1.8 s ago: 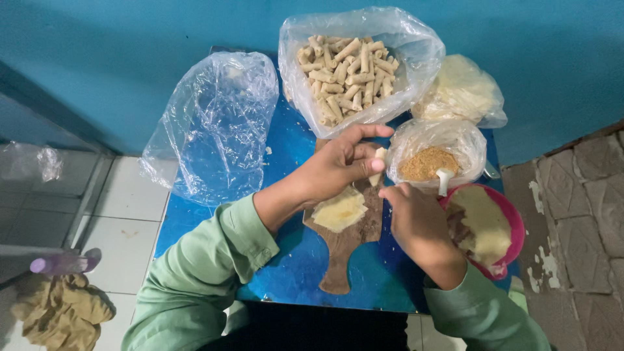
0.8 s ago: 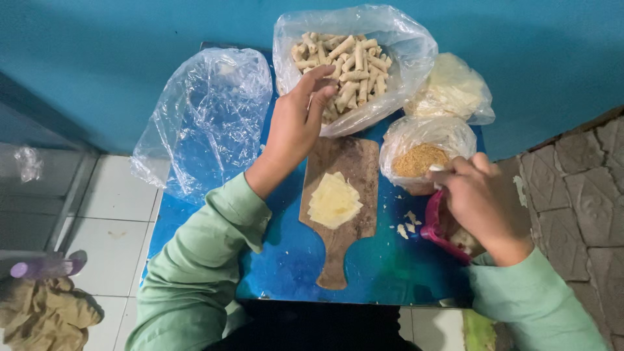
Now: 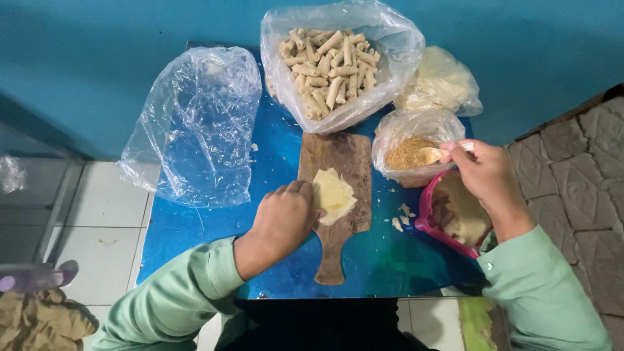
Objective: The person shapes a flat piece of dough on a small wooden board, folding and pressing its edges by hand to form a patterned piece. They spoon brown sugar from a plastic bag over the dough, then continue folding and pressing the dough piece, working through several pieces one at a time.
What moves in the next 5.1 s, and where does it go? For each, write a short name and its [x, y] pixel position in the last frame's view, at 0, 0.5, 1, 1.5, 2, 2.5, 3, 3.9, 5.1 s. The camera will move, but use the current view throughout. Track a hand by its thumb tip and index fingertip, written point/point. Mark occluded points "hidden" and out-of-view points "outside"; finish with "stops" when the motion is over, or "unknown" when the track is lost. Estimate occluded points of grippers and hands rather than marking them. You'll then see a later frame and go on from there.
white plastic spoon: [442, 153] [452, 154] [372, 194] [368, 195] [452, 159] [433, 163] stops
left hand: [322, 216]/[307, 199] [321, 213]/[312, 202] [325, 204]/[316, 198] [322, 212]/[318, 205] [331, 206]/[327, 203] [333, 214]/[336, 208] [335, 224]/[331, 205] [336, 238]/[333, 217] [328, 214]/[330, 212]
right hand: [454, 147]/[446, 146] [476, 147]/[471, 149] [389, 190]/[383, 188] [390, 198]/[383, 194] [456, 157]/[463, 156] [356, 214]/[357, 203] [355, 219]/[362, 207] [350, 218]/[347, 212] [348, 209]/[347, 207]

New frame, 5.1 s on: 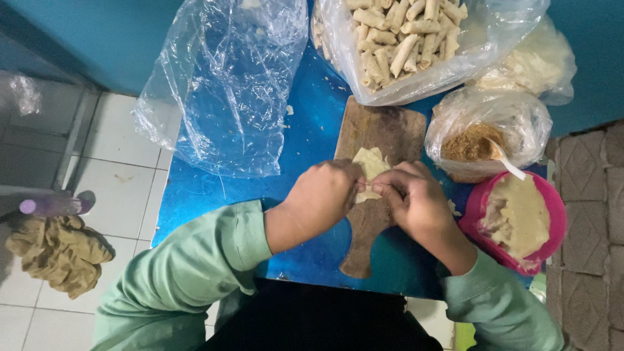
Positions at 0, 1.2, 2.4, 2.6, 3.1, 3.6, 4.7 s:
white plastic spoon: [503, 160] [503, 160] [503, 160] [503, 160] [505, 143] [509, 140] [459, 162]
pale yellow dough piece: [369, 177] [365, 168] [417, 116] hidden hidden hidden hidden
left hand: [354, 189]/[356, 187] [346, 181]/[353, 171] [358, 169]/[351, 152] [359, 168]/[352, 155] [354, 167]/[345, 158] [352, 170]/[345, 159] [342, 177]/[341, 171]
right hand: [377, 187]/[377, 185] [376, 173]/[373, 167] [440, 118]/[434, 105] [517, 104]/[533, 62] [502, 149]/[512, 135] [542, 133]/[535, 131] [465, 179]/[462, 173]

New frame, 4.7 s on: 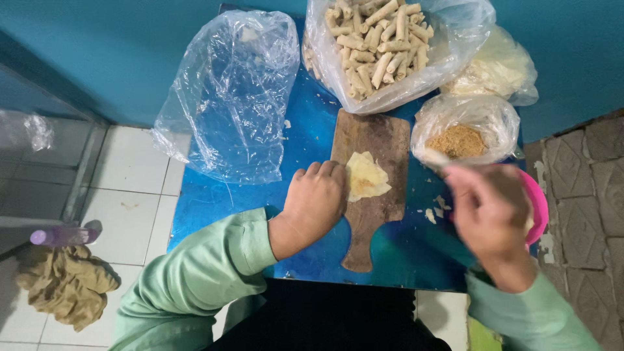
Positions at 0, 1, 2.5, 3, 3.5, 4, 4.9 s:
white plastic spoon: [445, 163] [467, 152] stops
left hand: [340, 186]/[338, 181] [351, 194]/[344, 183] [345, 201]/[355, 188] [349, 183]/[343, 177] [346, 187]/[352, 178] [348, 183]/[347, 173] [341, 177]/[345, 169]
right hand: [453, 179]/[449, 173] [382, 193]/[390, 183] [367, 203]/[365, 191] [361, 187]/[370, 187] [367, 186]/[361, 182] [367, 183]/[362, 176] [371, 178]/[361, 170]

